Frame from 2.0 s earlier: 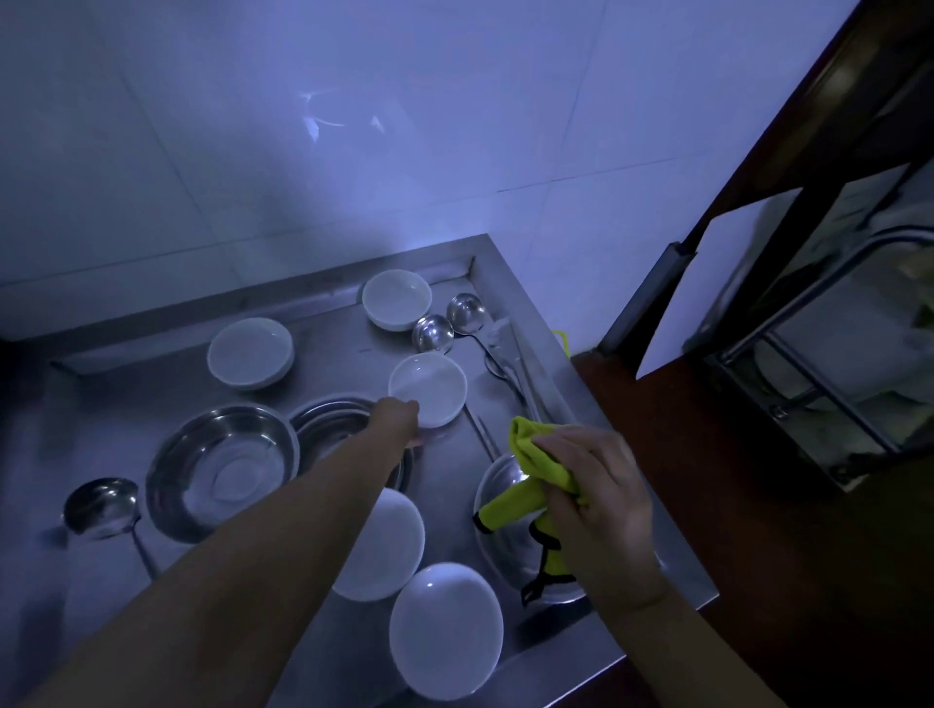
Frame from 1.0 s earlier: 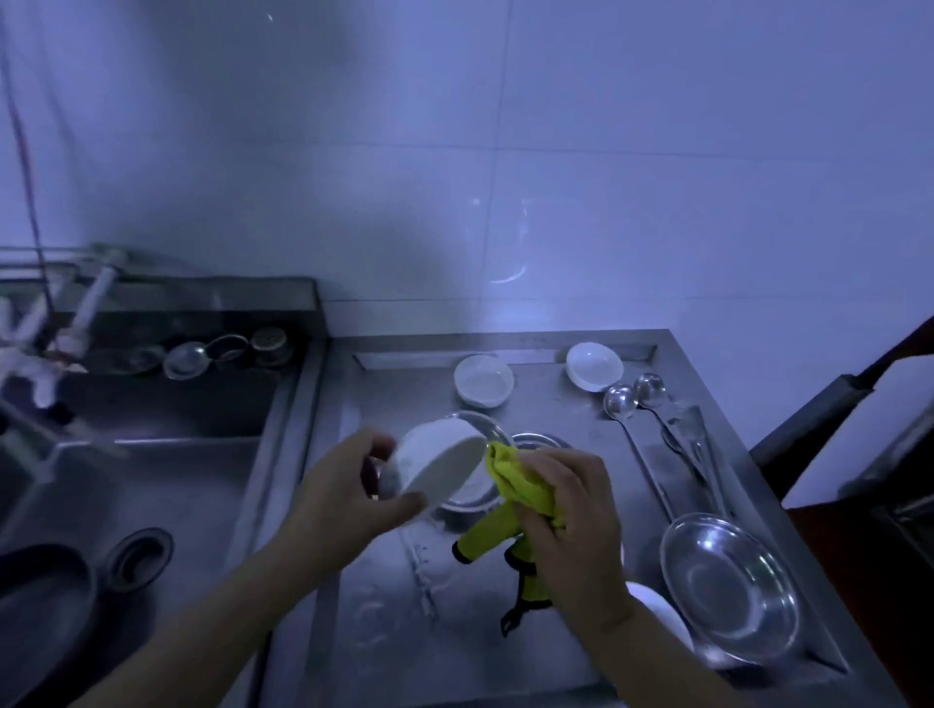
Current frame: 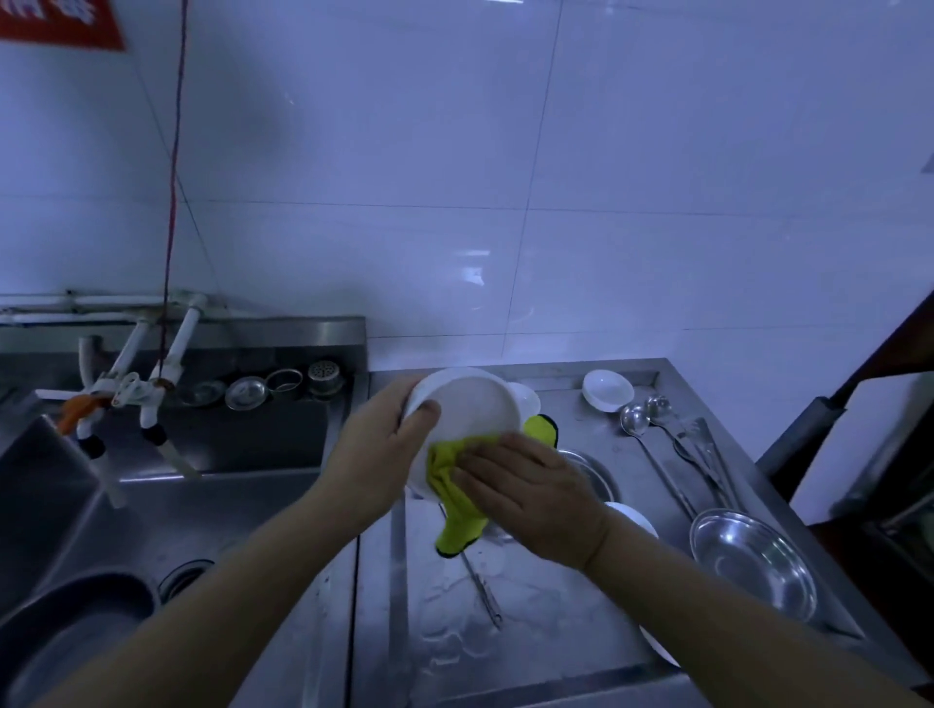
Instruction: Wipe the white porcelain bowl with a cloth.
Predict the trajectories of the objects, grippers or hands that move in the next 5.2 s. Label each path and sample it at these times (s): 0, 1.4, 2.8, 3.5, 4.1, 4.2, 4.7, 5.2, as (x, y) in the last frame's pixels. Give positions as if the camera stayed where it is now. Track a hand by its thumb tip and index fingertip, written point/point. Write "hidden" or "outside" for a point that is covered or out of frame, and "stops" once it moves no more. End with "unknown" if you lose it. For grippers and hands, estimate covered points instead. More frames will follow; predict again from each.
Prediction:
white porcelain bowl: (463, 426) (444, 393) (452, 431) (459, 487) (450, 378) (451, 384) (456, 385) (457, 427)
yellow cloth with black trim: (464, 482) (437, 472) (499, 441) (522, 396) (425, 425) (428, 427) (441, 417) (478, 472)
left hand: (429, 395)/(447, 382) (417, 390)/(418, 358) (440, 401)/(464, 374) (463, 412)/(493, 403) (415, 352)/(439, 318) (424, 352)/(455, 324) (416, 379)/(440, 341) (421, 510)/(441, 491)
right hand: (478, 480)/(460, 457) (443, 455)/(429, 435) (460, 424)/(444, 417) (462, 447)/(461, 448) (398, 458)/(395, 407) (419, 443)/(411, 424) (441, 429)/(431, 427) (491, 493)/(458, 468)

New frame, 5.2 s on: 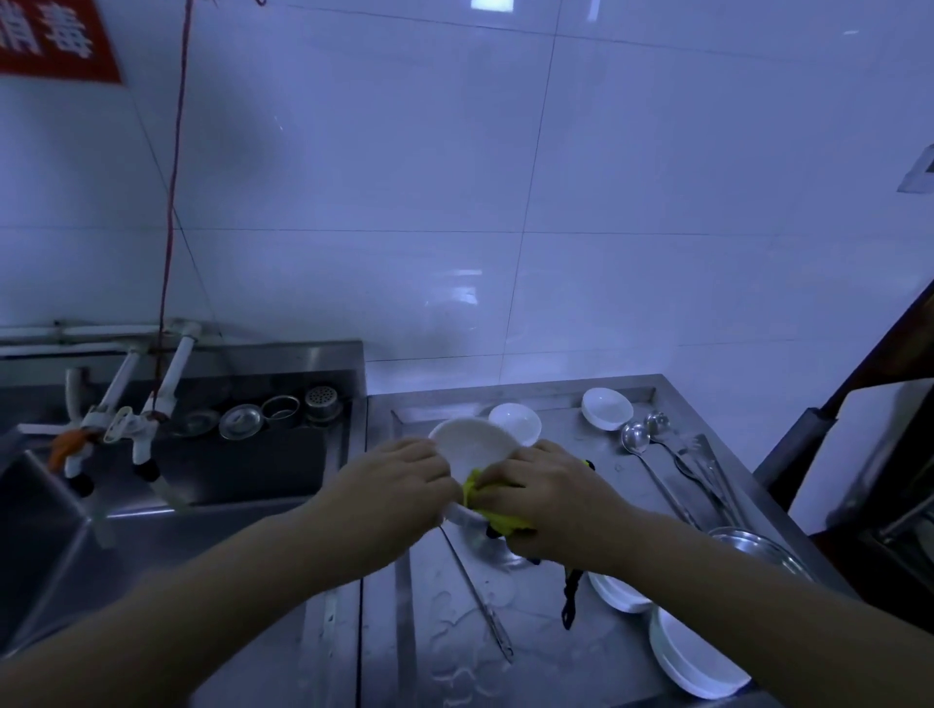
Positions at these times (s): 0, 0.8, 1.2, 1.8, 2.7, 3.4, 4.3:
white porcelain bowl: (471, 460) (522, 442) (550, 433) (548, 407) (591, 431) (645, 522) (646, 546)
yellow cloth with black trim: (493, 505) (531, 429) (598, 467) (602, 416) (656, 443) (769, 492) (733, 518)
stainless steel bowl: (493, 543) (493, 543) (493, 543) (493, 543) (493, 543) (493, 543) (498, 501)
left hand: (437, 549)/(457, 528) (514, 469)/(531, 457) (526, 436)/(544, 420) (518, 406)/(542, 391) (560, 430)/(573, 420) (650, 537)/(656, 523) (566, 532)/(564, 530)
right hand: (508, 527)/(473, 503) (519, 472)/(498, 445) (588, 391)/(567, 374) (606, 428)/(587, 416) (665, 417)/(639, 393) (769, 453)/(755, 430) (725, 483)/(715, 461)

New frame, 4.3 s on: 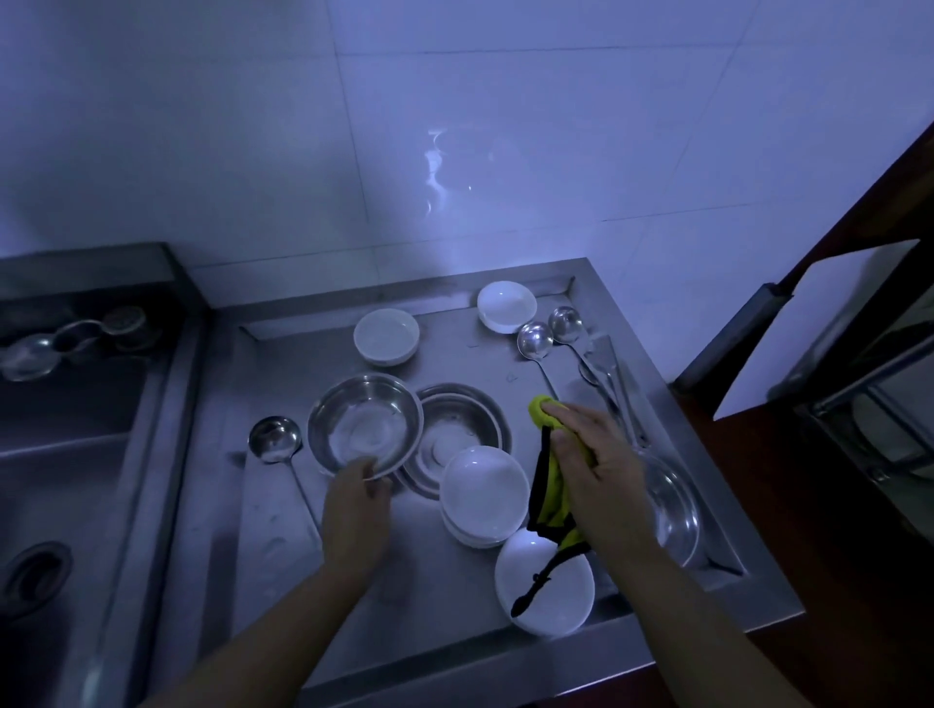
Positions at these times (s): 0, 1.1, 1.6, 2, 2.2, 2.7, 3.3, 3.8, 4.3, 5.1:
yellow cloth with black trim: (552, 482) (325, 574) outside outside outside outside outside outside outside outside
stainless steel bowl: (366, 425) (77, 538) outside outside outside outside outside outside outside outside
left hand: (384, 483)/(383, 480) (95, 539)/(80, 476) outside outside outside outside outside outside outside outside
right hand: (556, 432)/(541, 405) (321, 545)/(332, 522) outside outside outside outside outside outside outside outside

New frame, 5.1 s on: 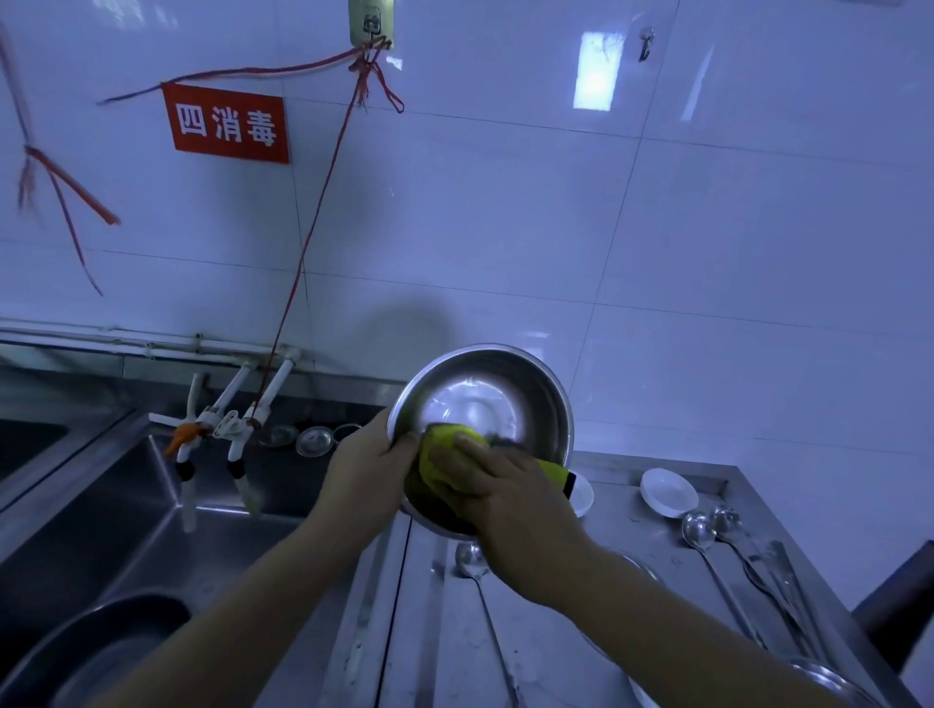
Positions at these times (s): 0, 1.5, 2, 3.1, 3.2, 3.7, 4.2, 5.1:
yellow cloth with black trim: (455, 458) (544, 493) (595, 442) (621, 435) (609, 426) (599, 427) (560, 415) (612, 461)
stainless steel bowl: (480, 432) (516, 467) (519, 487) (532, 436) (530, 439) (528, 444) (552, 484) (546, 438)
left hand: (409, 438)/(431, 435) (469, 459)/(459, 400) (484, 490)/(500, 501) (483, 424)/(515, 424) (473, 431)/(518, 424) (483, 429)/(523, 431) (520, 432)/(551, 441) (500, 435)/(542, 433)
right hand: (477, 529)/(436, 499) (552, 509)/(543, 518) (590, 466)/(589, 439) (625, 405)/(605, 371) (612, 409)/(600, 365) (618, 451)/(596, 412) (586, 419)/(539, 407) (606, 492)/(612, 444)

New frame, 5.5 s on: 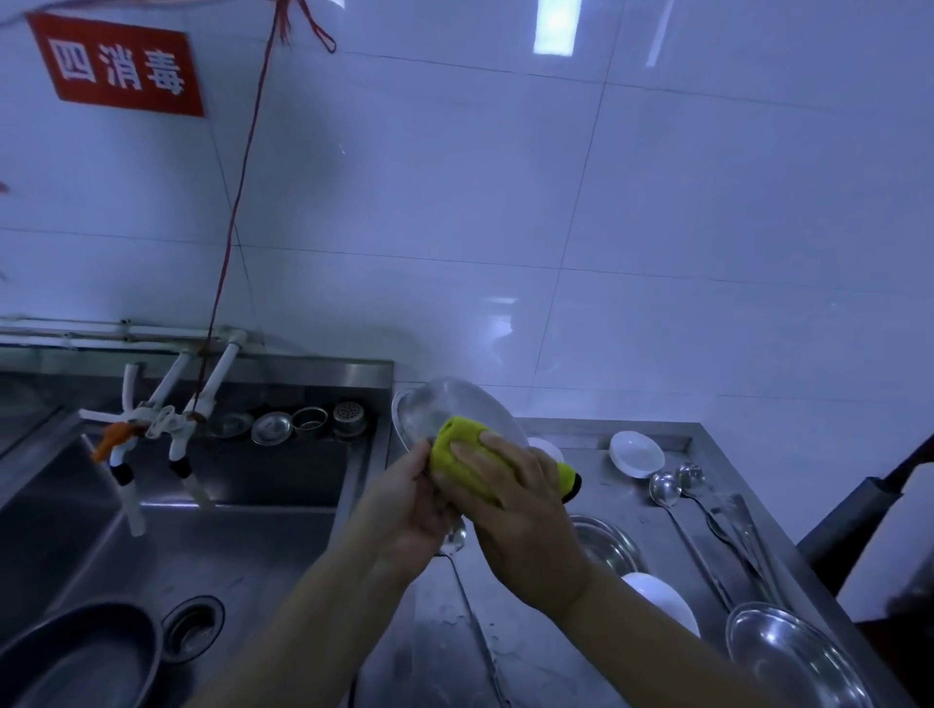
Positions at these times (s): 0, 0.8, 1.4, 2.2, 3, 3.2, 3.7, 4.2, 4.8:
yellow cloth with black trim: (467, 454) (531, 533) (565, 524) (614, 509) (570, 555) (504, 540) (468, 582) (482, 567) (498, 566)
stainless steel bowl: (455, 426) (432, 421) (460, 445) (468, 446) stops
white porcelain bowl: (546, 451) (546, 451) (546, 451) (548, 458) (498, 518) (485, 514) (481, 541) (495, 551) (501, 565)
left hand: (434, 437)/(473, 446) (424, 440)/(426, 454) (462, 480)/(458, 487) (537, 480)/(529, 477) (493, 550)/(467, 525) (484, 543)/(459, 508) (447, 543)/(447, 537) (466, 525)/(482, 485) (485, 524)/(502, 475)
right hand: (473, 486)/(439, 458) (534, 502)/(535, 469) (566, 502)/(566, 469) (617, 482)/(617, 452) (558, 545)/(556, 515) (511, 555)/(502, 536) (463, 637)/(450, 553) (485, 576)/(481, 568) (501, 585)/(493, 580)

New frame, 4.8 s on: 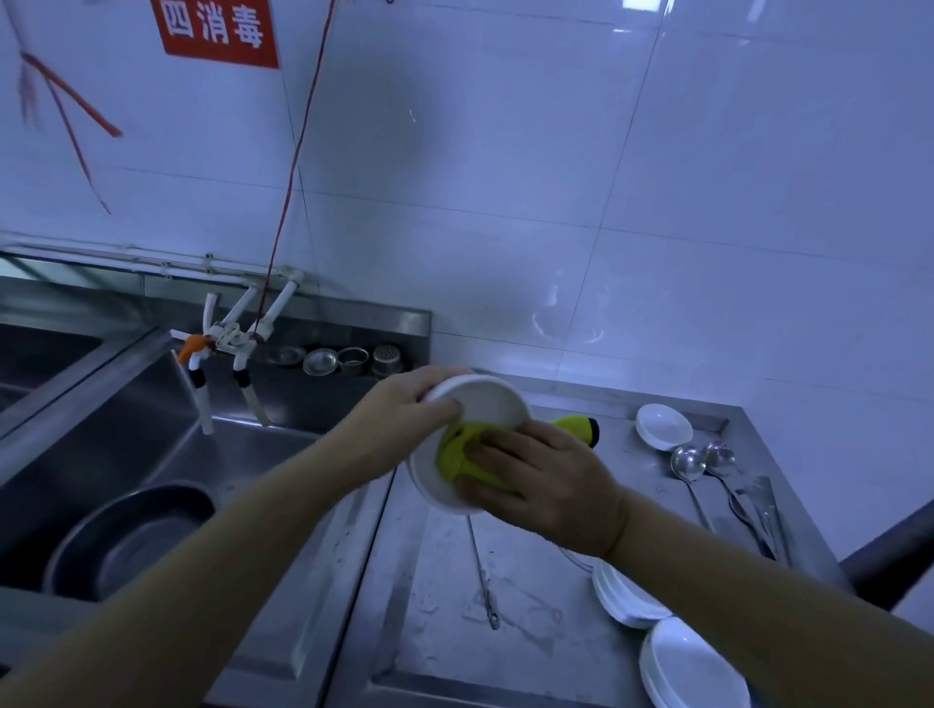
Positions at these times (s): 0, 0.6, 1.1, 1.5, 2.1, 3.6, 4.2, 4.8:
yellow cloth with black trim: (473, 453) (516, 432) (518, 420) (523, 401) (523, 405) (568, 359) (577, 340) (596, 360)
white porcelain bowl: (467, 438) (517, 422) (540, 385) (521, 371) (530, 405) (536, 387) (558, 393) (532, 345)
left hand: (458, 404)/(482, 372) (509, 390)/(527, 369) (521, 374)/(532, 341) (508, 389)/(499, 352) (519, 385)/(521, 352) (549, 395)/(547, 384) (552, 391)/(567, 380) (513, 367)/(520, 338)
right hand: (473, 468)/(467, 463) (523, 445)/(516, 437) (524, 434)/(509, 425) (512, 420)/(498, 402) (520, 455)/(497, 392) (570, 395)/(556, 357) (581, 339)/(553, 320) (596, 336)/(588, 299)

